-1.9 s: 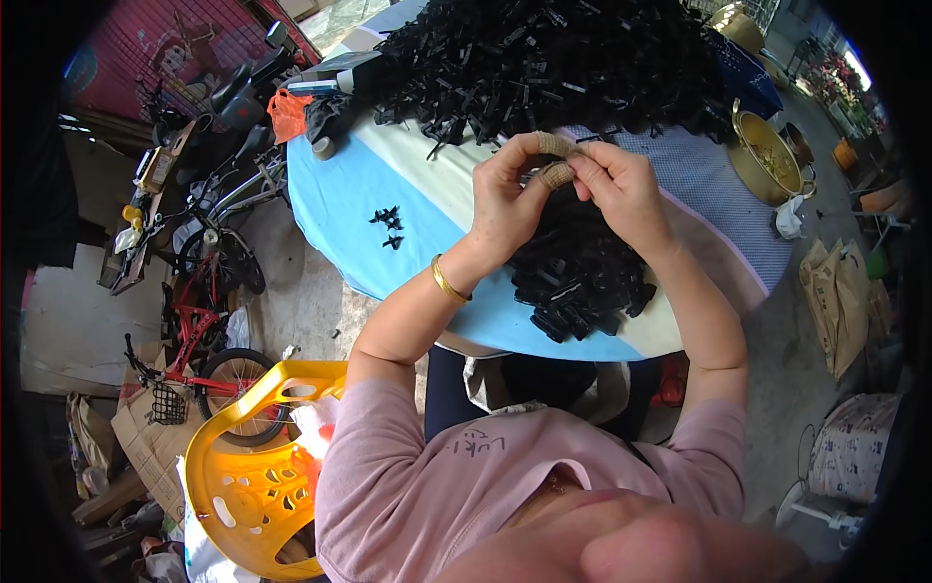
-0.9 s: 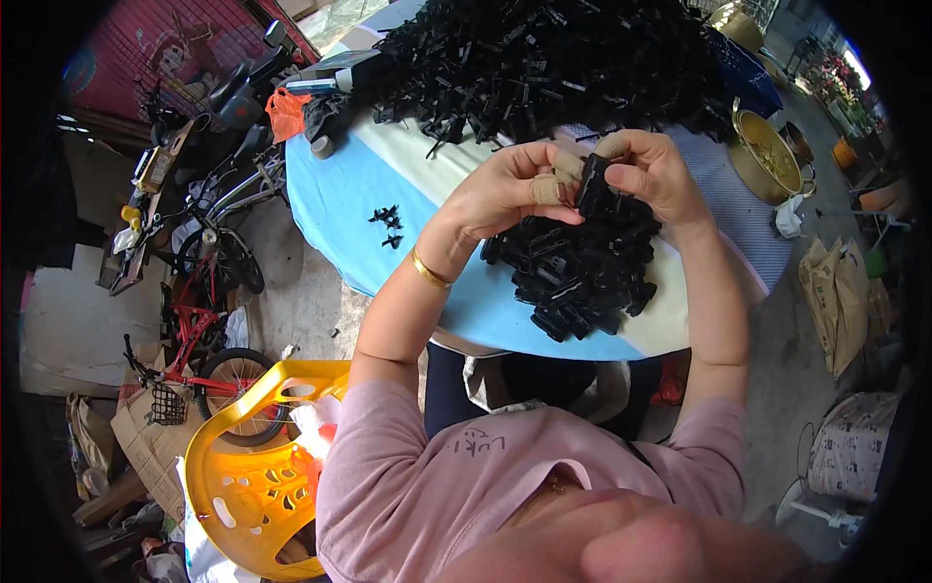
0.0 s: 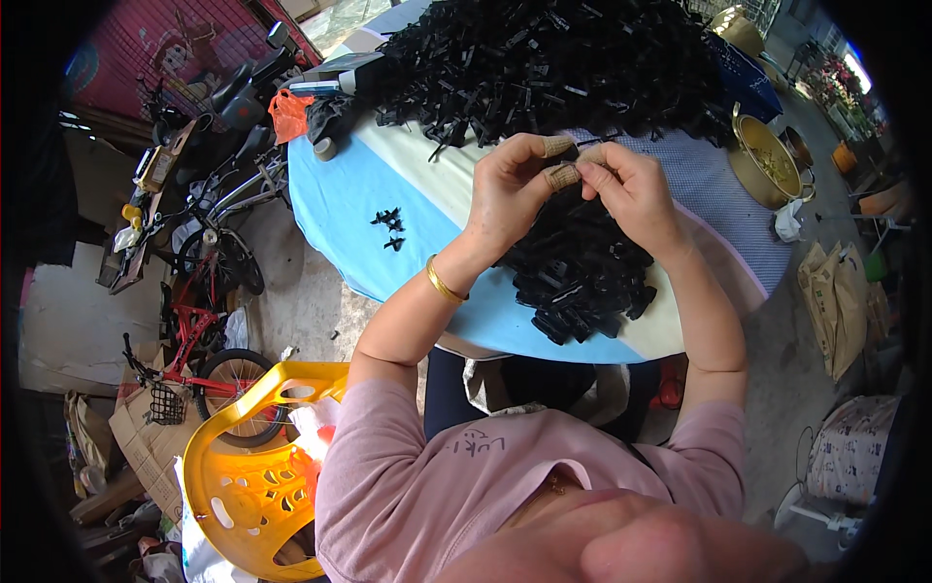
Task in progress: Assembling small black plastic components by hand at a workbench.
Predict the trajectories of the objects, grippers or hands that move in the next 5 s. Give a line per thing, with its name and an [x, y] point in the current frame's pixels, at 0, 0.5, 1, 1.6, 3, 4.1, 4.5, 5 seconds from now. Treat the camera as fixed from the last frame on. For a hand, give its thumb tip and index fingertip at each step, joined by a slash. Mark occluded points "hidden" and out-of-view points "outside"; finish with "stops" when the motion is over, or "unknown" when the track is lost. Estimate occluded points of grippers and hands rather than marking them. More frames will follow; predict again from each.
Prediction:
small metal trimming tool with blue handle: [600, 163] [663, 154] [624, 142] [609, 154] [612, 158] [606, 169] [645, 123] [643, 130]
small black plastic part: hidden hidden [595, 125] [567, 159] [578, 163] [554, 166] hidden hidden
left hand: [568, 174]/[563, 146] [593, 206]/[590, 154] [549, 137]/[554, 126] [561, 176]/[568, 147] [580, 174]/[586, 143] [571, 177]/[567, 149] [602, 253]/[623, 203] [596, 207]/[597, 172]
right hand: [584, 166]/[580, 170] [632, 135]/[630, 129] [616, 151]/[618, 134] [594, 163]/[594, 133] [584, 165]/[595, 153] [578, 165]/[571, 172] [641, 126]/[645, 117] [647, 134]/[641, 115]

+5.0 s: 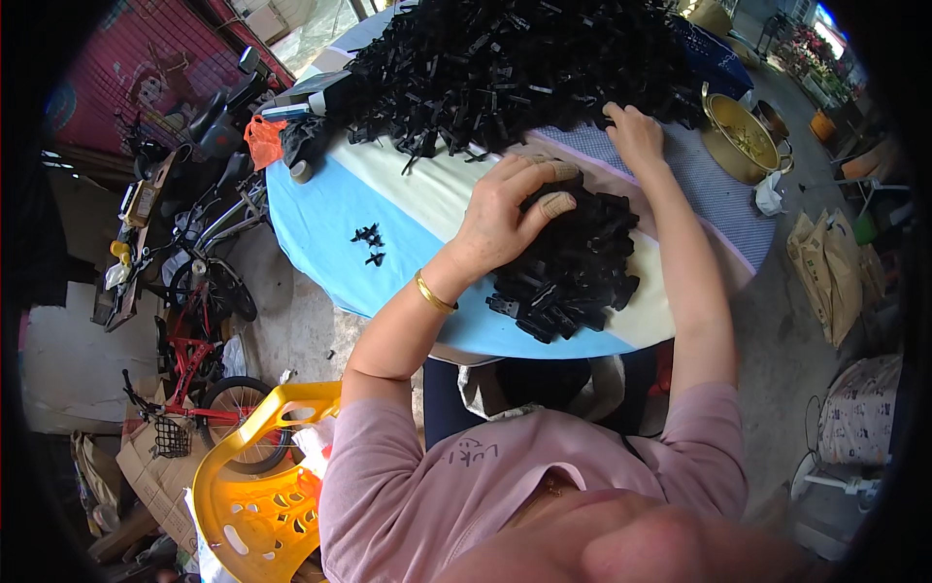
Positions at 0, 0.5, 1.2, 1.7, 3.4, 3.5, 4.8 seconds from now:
small metal trimming tool with blue handle: [612, 121] [568, 133] [560, 160] [566, 161] [564, 164] [565, 161] [546, 167]
small black plastic part: hidden [543, 138] [521, 149] [520, 159] [521, 171] [522, 169] hidden
left hand: [566, 204]/[564, 169] [549, 180]/[517, 106] [537, 169]/[520, 134] [541, 174]/[526, 143] [534, 177]/[528, 146] [536, 176]/[529, 143] [513, 152]/[521, 110]
right hand: [616, 125]/[608, 107] [548, 135]/[549, 130] [543, 158]/[535, 163] [545, 161]/[534, 162] [550, 168]/[546, 174] [552, 163]/[547, 167] [546, 166]/[542, 158]

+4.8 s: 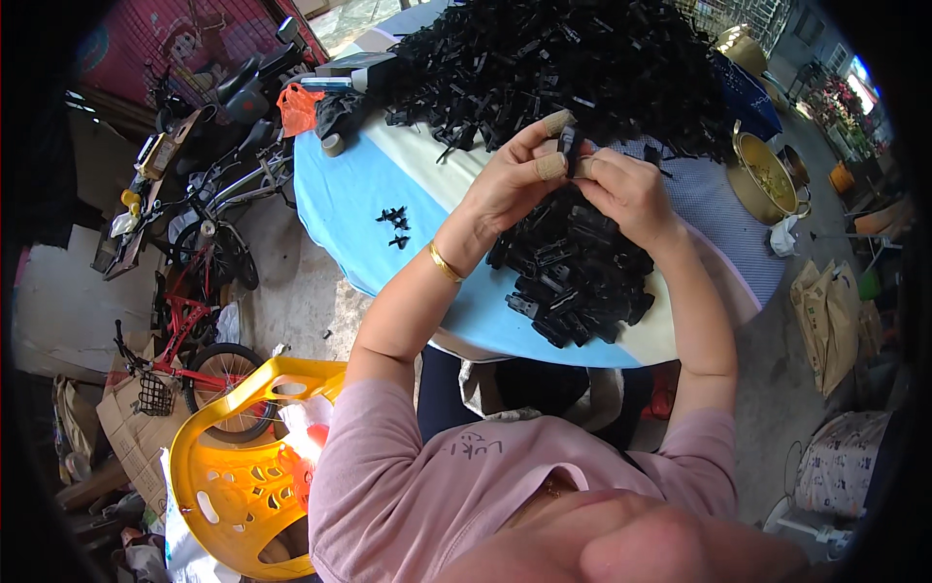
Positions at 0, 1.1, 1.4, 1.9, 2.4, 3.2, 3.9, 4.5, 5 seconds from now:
small metal trimming tool with blue handle: [585, 176] [600, 163] [616, 167] [585, 173] [594, 177] [644, 162] [604, 165] [596, 173] [606, 178]
small black plastic part: [654, 156] [654, 156] [654, 156] [654, 156] [654, 156] [646, 154] [553, 142] [562, 159] [564, 150]
left hand: [559, 157]/[569, 118] [568, 156]/[562, 128] [556, 149]/[568, 125] [587, 189]/[583, 143] [581, 183]/[575, 155] [595, 216]/[602, 173] [566, 166]/[561, 119] [574, 171]/[570, 145] [577, 170]/[560, 123]
right hand: [585, 176]/[584, 167] [590, 166]/[587, 162] [594, 172]/[598, 159] [591, 169]/[582, 169] [586, 175]/[573, 175] [656, 166]/[661, 158] [602, 161]/[591, 154] [585, 168]/[575, 174] [594, 160]/[585, 157]

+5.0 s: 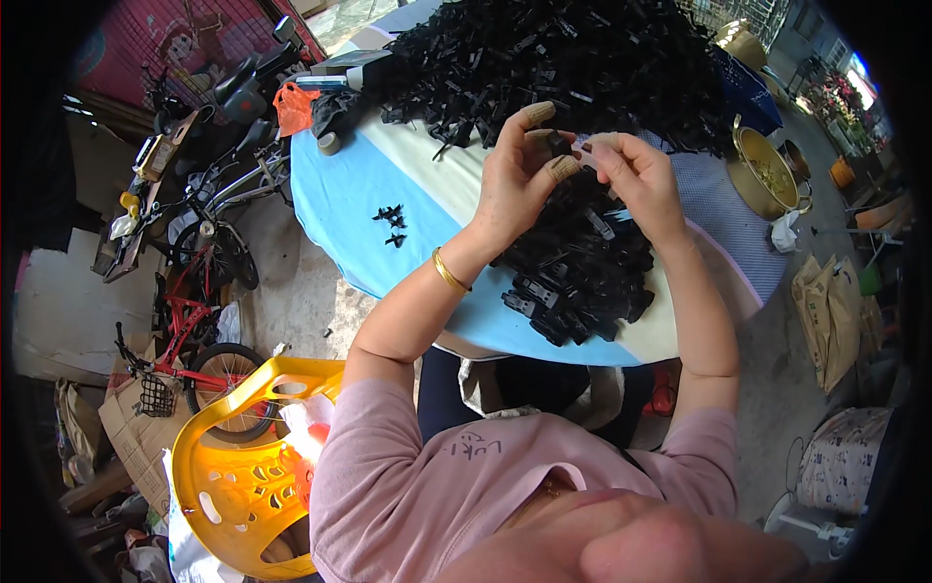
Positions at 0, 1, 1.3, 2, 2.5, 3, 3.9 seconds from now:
small metal trimming tool with blue handle: [603, 172] [625, 165] [624, 172] [592, 165] [631, 177] [666, 150] [584, 179]
small black plastic part: [559, 144] [591, 158] [588, 184] [572, 152] [561, 162] hidden hidden
small black plastic part: hidden hidden hidden hidden hidden [670, 140] [553, 135]
left hand: [573, 165]/[555, 117] [577, 190]/[578, 143] [567, 207]/[577, 180] [575, 172]/[571, 141] [574, 176]/[573, 146] [600, 227]/[611, 187] [561, 151]/[554, 109]
right hand: [590, 154]/[581, 151] [599, 171]/[604, 148] [595, 195]/[597, 170] [593, 162]/[589, 167] [612, 150]/[609, 143] [677, 153]/[681, 146] [573, 177]/[581, 167]

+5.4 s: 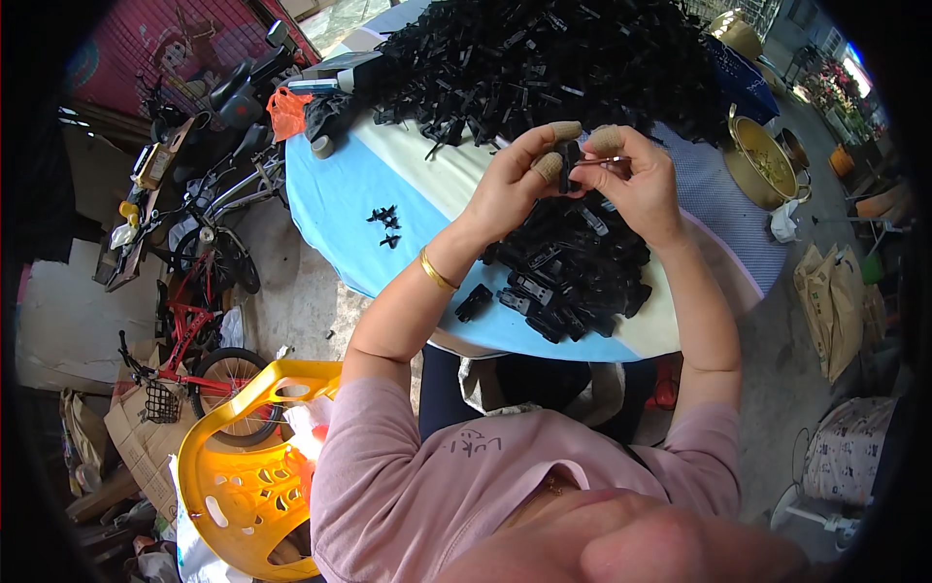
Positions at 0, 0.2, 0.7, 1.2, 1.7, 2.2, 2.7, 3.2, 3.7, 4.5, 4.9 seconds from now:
small metal trimming tool with blue handle: [603, 162] [596, 164] [591, 170] [654, 122] [625, 138] [599, 161] [590, 160] [596, 164] [634, 156] [587, 167] [589, 170]
small black plastic part: hidden hidden hidden hidden [597, 129] [537, 132] [556, 143] [550, 146] [607, 145] [560, 146] [556, 154]
left hand: [561, 157]/[572, 130] [583, 189]/[583, 139] [567, 171]/[563, 140] [586, 198]/[585, 149] [554, 144]/[547, 115] [550, 151]/[541, 112] [567, 162]/[563, 128] [566, 162]/[557, 122] [569, 169]/[562, 120] [564, 166]/[553, 143] [560, 170]/[556, 145]
right hand: [578, 168]/[587, 154] [572, 168]/[582, 158] [575, 161]/[564, 167] [642, 125]/[642, 115] [620, 142]/[620, 135] [589, 147]/[580, 136] [575, 156]/[564, 156] [576, 157]/[571, 154] [620, 135]/[612, 120] [585, 157]/[578, 164] [578, 164]/[575, 177]

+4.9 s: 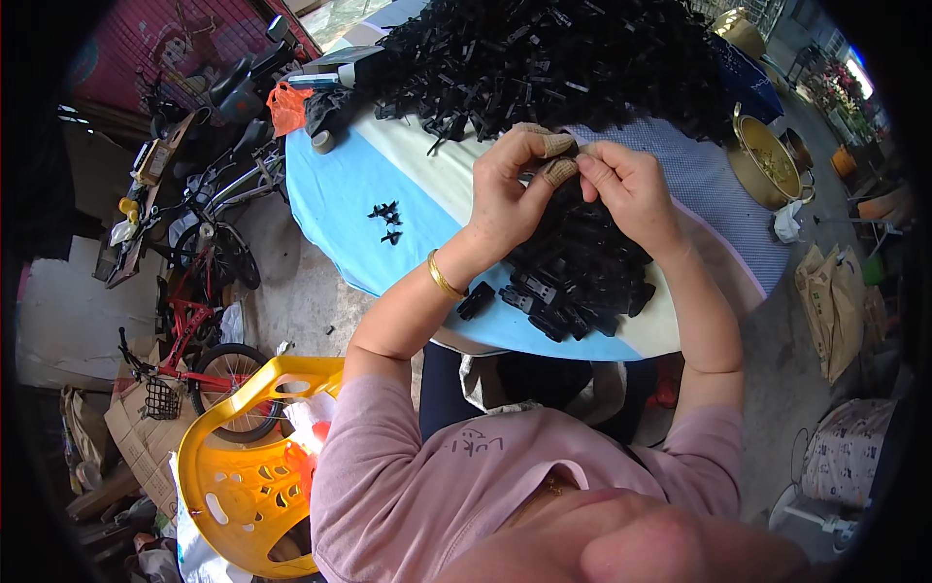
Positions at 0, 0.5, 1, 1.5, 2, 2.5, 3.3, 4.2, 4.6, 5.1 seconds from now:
small metal trimming tool with blue handle: [594, 166] [632, 169] [607, 167] [597, 144] [608, 146] [590, 158] [609, 152] [595, 161] [589, 159] [624, 172]
small black plastic part: hidden hidden [523, 121] [563, 120] [559, 134] [556, 145] [583, 151] [566, 145] [552, 153] hidden
left hand: [564, 166]/[561, 140] [540, 142]/[546, 115] [513, 142]/[524, 121] [565, 163]/[560, 104] [576, 166]/[566, 110] [573, 168]/[558, 134] [579, 178]/[564, 107] [572, 166]/[565, 139] [570, 166]/[564, 145] [514, 159]/[515, 145]
right hand: [584, 160]/[580, 173] [617, 129]/[610, 138] [589, 147]/[591, 147] [589, 147]/[588, 134] [585, 158]/[579, 147] [581, 156]/[568, 156] [590, 159]/[587, 140] [590, 156]/[584, 160] [582, 161]/[581, 170] [610, 142]/[604, 147]

